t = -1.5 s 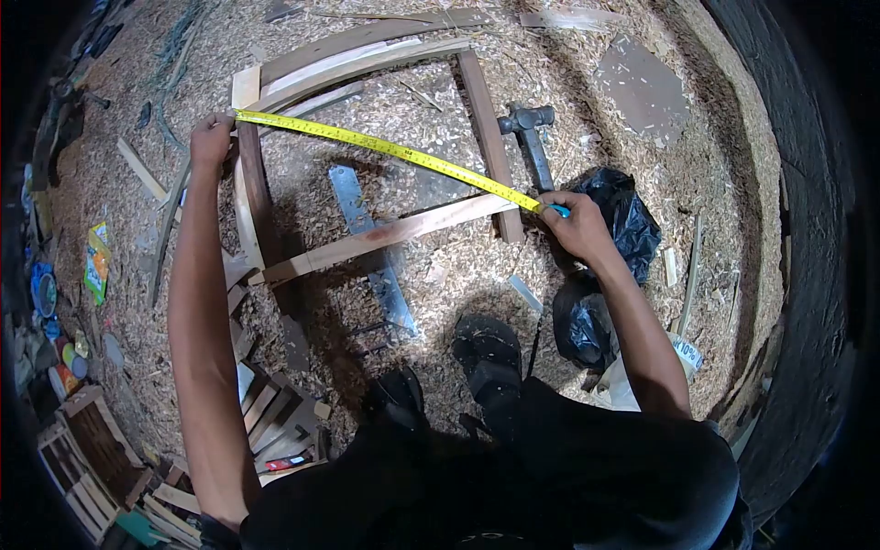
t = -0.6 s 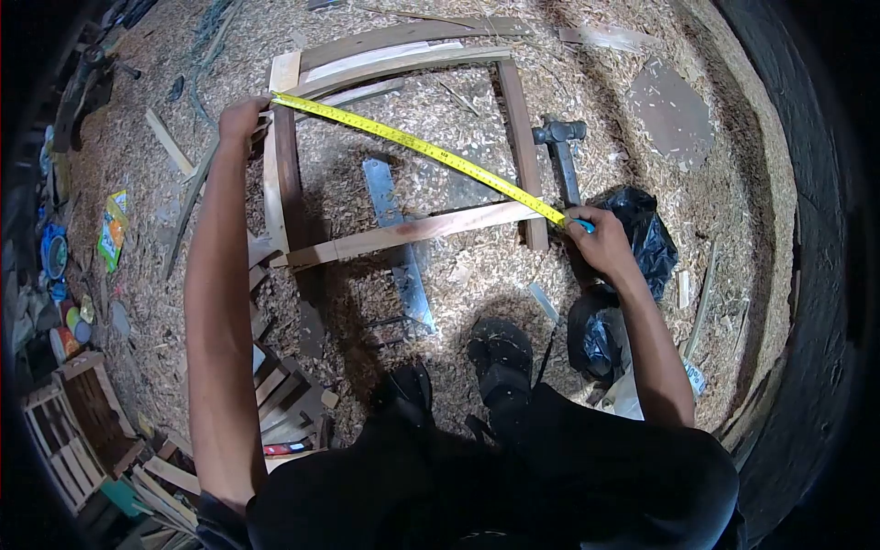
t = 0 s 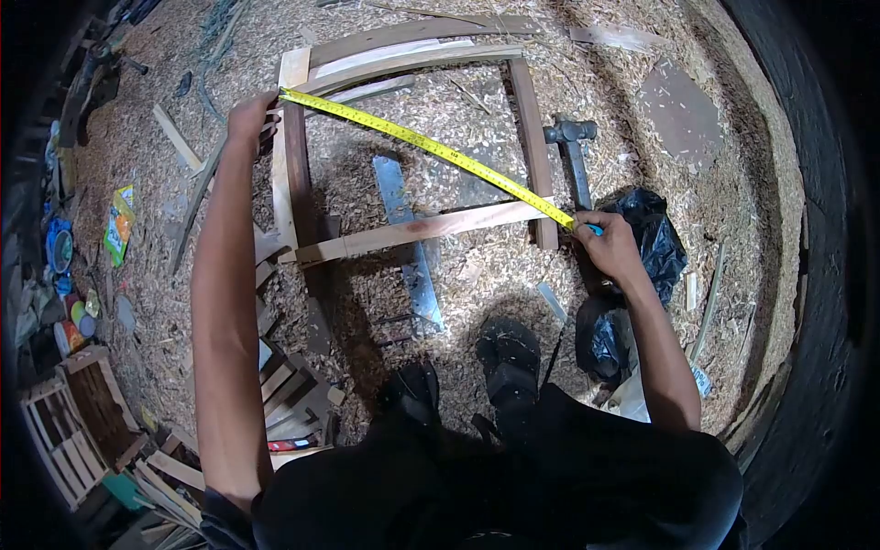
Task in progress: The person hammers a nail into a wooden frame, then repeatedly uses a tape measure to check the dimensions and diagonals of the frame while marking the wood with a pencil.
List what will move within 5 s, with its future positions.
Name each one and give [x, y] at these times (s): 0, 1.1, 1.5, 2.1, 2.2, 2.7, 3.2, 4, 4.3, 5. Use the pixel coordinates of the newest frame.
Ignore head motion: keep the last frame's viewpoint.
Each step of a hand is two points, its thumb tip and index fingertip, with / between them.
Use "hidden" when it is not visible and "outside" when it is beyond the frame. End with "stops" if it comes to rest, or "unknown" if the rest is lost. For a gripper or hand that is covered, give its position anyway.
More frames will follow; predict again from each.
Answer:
turquoise tape measure with yellow blade: [590, 230] [579, 220] [589, 187] [530, 60] [527, 49] [530, 30] [541, 36] [528, 32] [528, 32] [597, 120]
left hand: [272, 91]/[276, 99] [277, 91]/[279, 100] [256, 85]/[258, 98] [276, 272]/[280, 280] [284, 272]/[290, 280] [286, 260]/[292, 271] [290, 265]/[298, 274] [293, 264]/[301, 269] [292, 264]/[297, 271] [266, 271]/[273, 275]
right hand: [578, 226]/[578, 217] [568, 220]/[564, 215] [578, 188]/[574, 179] [532, 62]/[525, 56] [527, 53]/[522, 47] [530, 37]/[525, 30] [539, 47]/[529, 42] [528, 44]/[518, 41] [529, 44]/[520, 41] [593, 128]/[575, 124]

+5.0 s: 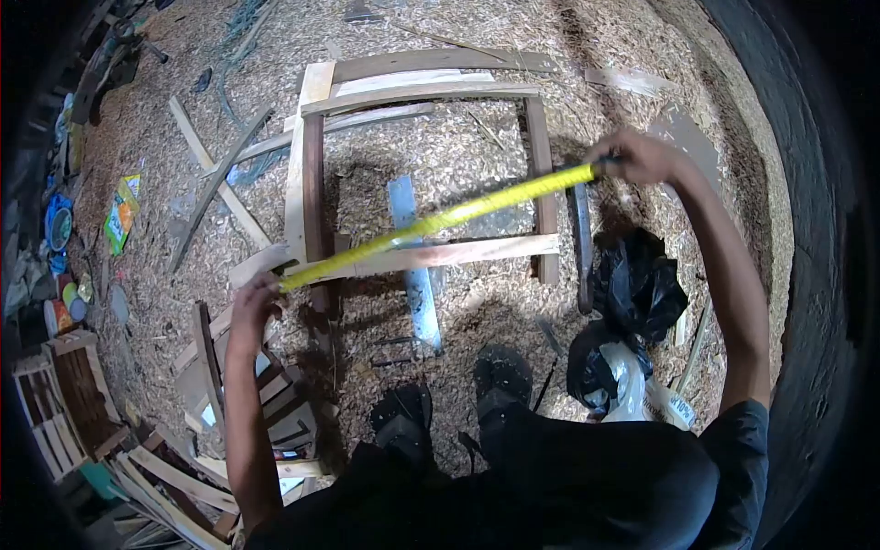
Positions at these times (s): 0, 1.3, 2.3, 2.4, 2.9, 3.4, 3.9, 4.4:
turquoise tape measure with yellow blade: [606, 166] [501, 339] [501, 339] [501, 339] [494, 338] [478, 351] [541, 299] [536, 303]
left hand: [275, 282]/[281, 287] [326, 285]/[304, 246] [317, 272]/[300, 243] [318, 273]/[301, 244] [459, 351]/[462, 322] [450, 345]/[451, 335] [306, 93]/[303, 93] [293, 98]/[291, 101]
right hand: [601, 172]/[585, 168] [534, 255]/[567, 213] [533, 273]/[557, 232] [535, 271]/[562, 233] [489, 360]/[494, 326] [468, 363]/[474, 338] [533, 294]/[530, 259] [527, 296]/[521, 265]

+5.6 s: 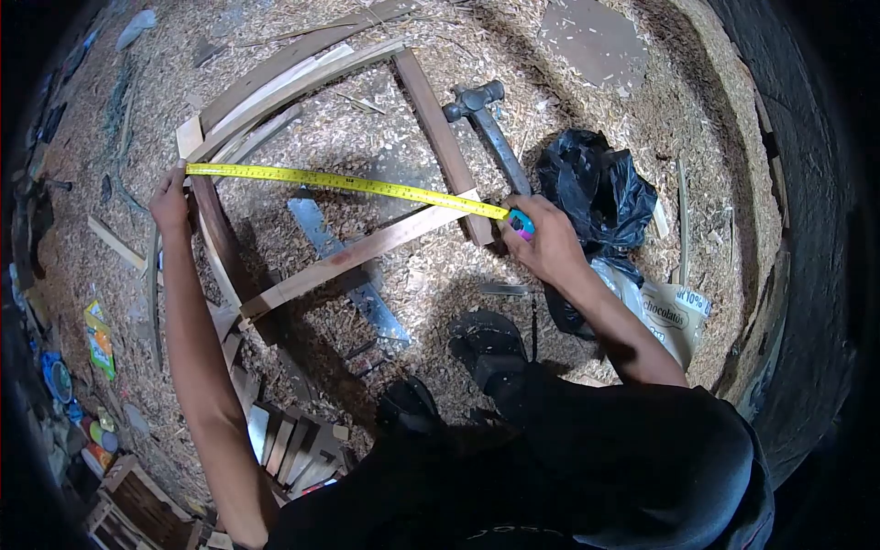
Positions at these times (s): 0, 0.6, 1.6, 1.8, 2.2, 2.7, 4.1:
turquoise tape measure with yellow blade: [520, 223] [520, 218] [518, 216] [529, 201] [482, 61] [413, 5] [422, 2]
left hand: [180, 161]/[183, 166] [180, 163]/[184, 167] [183, 160]/[183, 169] [164, 179]/[167, 190] [208, 339]/[216, 347] [252, 344]/[264, 351] [260, 341]/[259, 337]
right hand: [509, 227]/[512, 207] [509, 224]/[511, 204] [509, 221]/[508, 198] [514, 204]/[514, 186] [478, 79]/[466, 69] [416, 20]/[409, 16] [428, 7]/[429, 4]

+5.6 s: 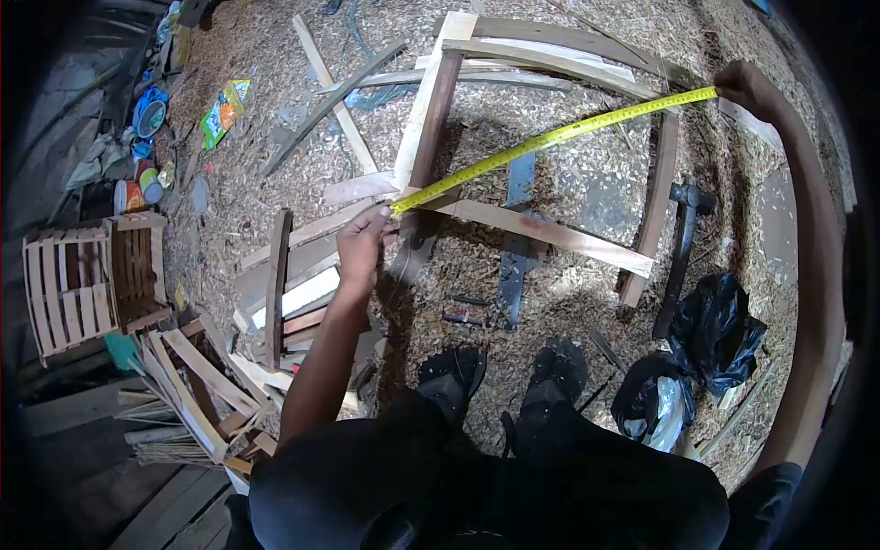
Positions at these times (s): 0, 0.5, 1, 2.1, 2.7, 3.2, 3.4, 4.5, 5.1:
turquoise tape measure with yellow blade: [727, 89] [728, 94] [722, 94] [723, 104] [722, 101] [738, 112] [746, 135] [702, 337] [675, 329]
left hand: [385, 211]/[391, 210] [399, 200]/[402, 199] [401, 198]/[404, 198] [398, 198]/[402, 193] [396, 199]/[401, 196] [359, 174]/[364, 171] [374, 145]/[375, 138] [444, 37]/[442, 37] [446, 37]/[445, 35]
right hand: [720, 89]/[722, 83] [722, 97]/[720, 92] [711, 94]/[707, 88] [709, 103]/[705, 94] [708, 102]/[704, 93] [737, 115]/[732, 106] [744, 135]/[743, 128] [697, 331]/[700, 324] [674, 326]/[676, 322]

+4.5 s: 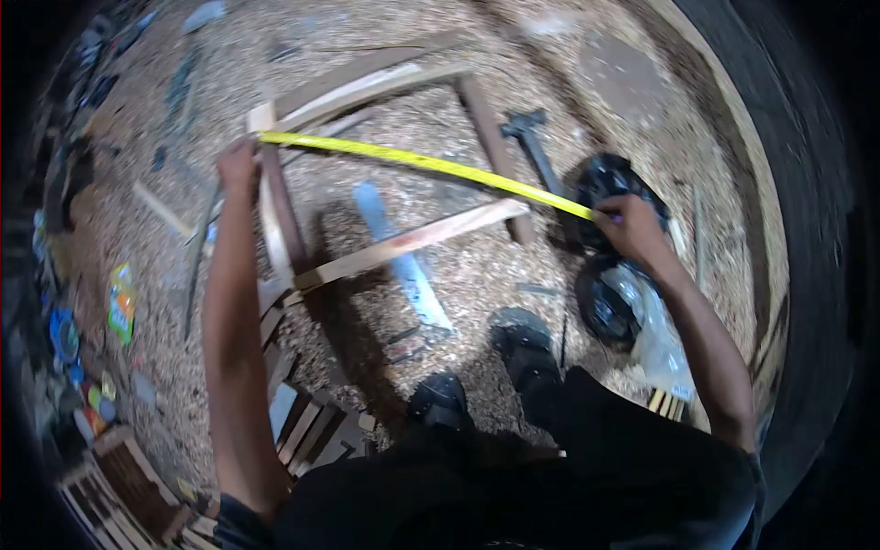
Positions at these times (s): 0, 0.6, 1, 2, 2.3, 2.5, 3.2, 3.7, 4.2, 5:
turquoise tape measure with yellow blade: [606, 217] [583, 230] [580, 229] [549, 214] [549, 215] [555, 206] [457, 311] [487, 299] stops
left hand: [253, 137]/[252, 138] [255, 136]/[254, 135] [255, 136]/[253, 135] [255, 137]/[252, 136] [256, 134]/[254, 134] [239, 130]/[243, 131] [438, 318]/[439, 311] [322, 278]/[312, 251] [311, 271]/[308, 251] [315, 272]/[304, 246]
right hand: [598, 216]/[597, 209] [579, 229]/[579, 225] [575, 228]/[576, 225] [544, 211]/[544, 209] [545, 212]/[543, 208] [548, 207]/[548, 202] [454, 327]/[458, 299] [518, 238]/[539, 212] [520, 246]/[535, 232] [518, 259]/[538, 231]

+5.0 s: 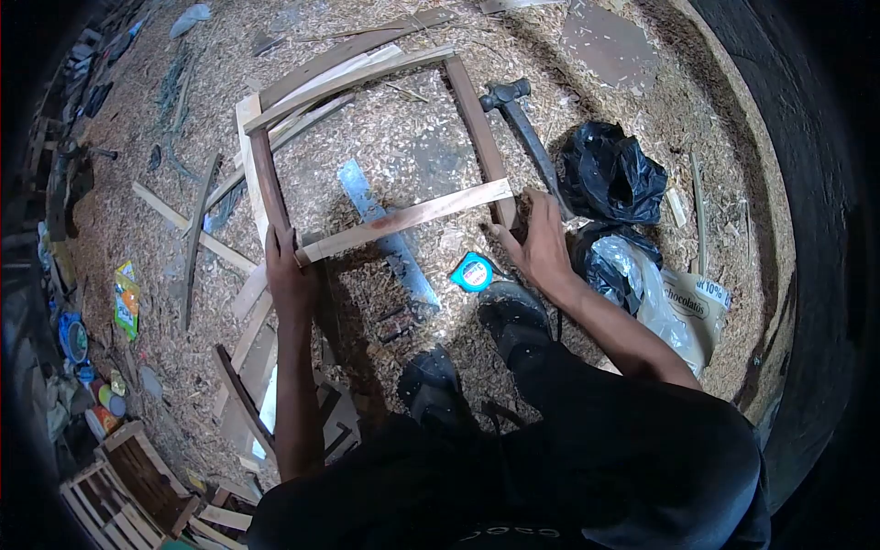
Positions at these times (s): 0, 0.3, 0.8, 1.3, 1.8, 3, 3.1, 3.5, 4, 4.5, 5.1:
turquoise tape measure with yellow blade: [473, 272] [470, 272] [454, 284] [466, 220] [469, 202] [539, 205] [539, 204] [537, 204] [539, 205] [535, 203] [520, 203]
left hand: [302, 253]/[290, 228] [412, 288]/[403, 264] [400, 270]/[397, 269] [236, 118]/[232, 134] [244, 123]/[243, 134] stops
right hand: [502, 229]/[521, 200] [472, 299]/[464, 258] [450, 301]/[457, 268] [449, 223]/[438, 192] [445, 201]/[438, 176] [527, 205]/[532, 196] [526, 204]/[531, 193] [524, 208]/[528, 193] [524, 207]/[526, 191] [521, 207]/[523, 191] [502, 222]/[518, 192]

